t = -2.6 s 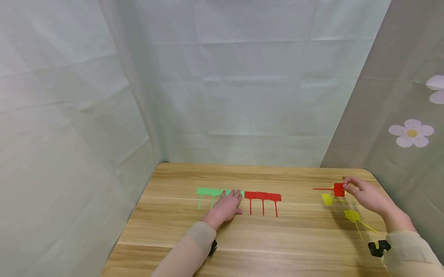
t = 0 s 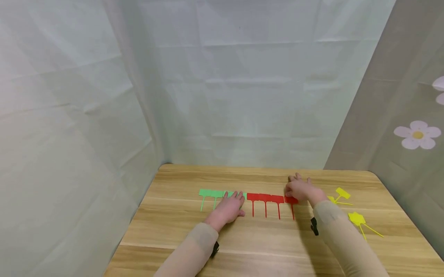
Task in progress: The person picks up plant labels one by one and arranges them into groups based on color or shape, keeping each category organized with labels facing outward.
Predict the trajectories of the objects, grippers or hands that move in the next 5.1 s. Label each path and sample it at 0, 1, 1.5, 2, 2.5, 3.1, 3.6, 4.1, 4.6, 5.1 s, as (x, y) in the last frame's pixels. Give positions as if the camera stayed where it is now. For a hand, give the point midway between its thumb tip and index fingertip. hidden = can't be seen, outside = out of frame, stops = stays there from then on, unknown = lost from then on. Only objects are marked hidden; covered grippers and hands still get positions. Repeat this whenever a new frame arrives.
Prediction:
right hand: (280, 197) (280, 199) (280, 198) (280, 196) (282, 196) (286, 196) (293, 196) (300, 200) (302, 205) (303, 207)

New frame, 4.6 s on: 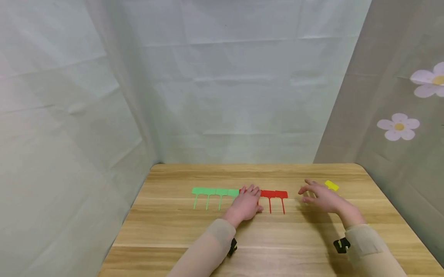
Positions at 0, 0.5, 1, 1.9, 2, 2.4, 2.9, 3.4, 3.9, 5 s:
right hand: (293, 199) (294, 200) (298, 200) (334, 195) (334, 193) (325, 185) (322, 187) (322, 187) (323, 188) (330, 183)

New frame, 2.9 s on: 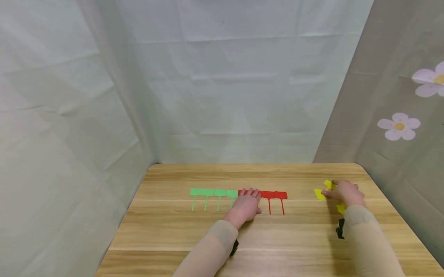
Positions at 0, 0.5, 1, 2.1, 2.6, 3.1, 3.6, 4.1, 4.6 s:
yellow T-shaped plant label: (330, 185) (329, 184) (329, 182) (331, 183) (336, 181) (320, 193) (309, 196) (298, 196) (295, 197)
right hand: (322, 187) (322, 187) (323, 189) (330, 184) (333, 179) (314, 191) (303, 193) (292, 193) (289, 194)

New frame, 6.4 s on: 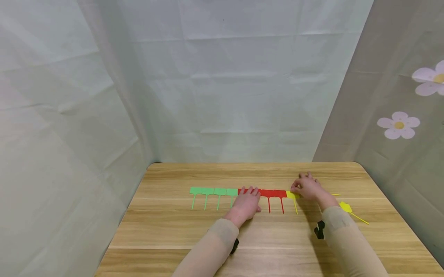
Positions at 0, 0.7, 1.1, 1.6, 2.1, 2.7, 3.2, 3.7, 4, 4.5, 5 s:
right hand: (286, 192) (286, 192) (287, 191) (290, 191) (295, 189) (311, 189) (315, 192) (314, 193) (315, 193) (316, 194) (317, 189)

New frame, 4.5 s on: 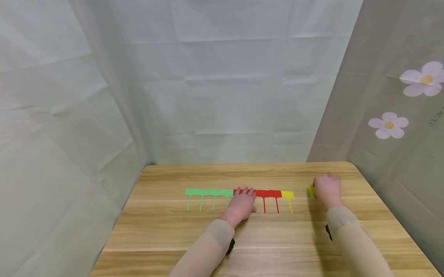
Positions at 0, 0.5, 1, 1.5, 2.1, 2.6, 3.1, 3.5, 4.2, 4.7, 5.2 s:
yellow T-shaped plant label: (313, 192) (312, 191) (312, 192) (313, 191) (312, 190) (306, 181) (307, 181) (303, 190) (301, 194) stops
right hand: (311, 193) (312, 188) (310, 187) (310, 193) (307, 189) (303, 180) (307, 182) (303, 190) (301, 194) stops

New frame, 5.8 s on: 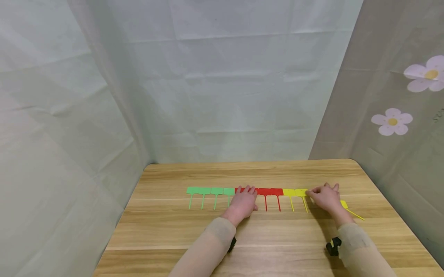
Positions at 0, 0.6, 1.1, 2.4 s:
right hand: (304, 194) (304, 194) (305, 193) (339, 197)

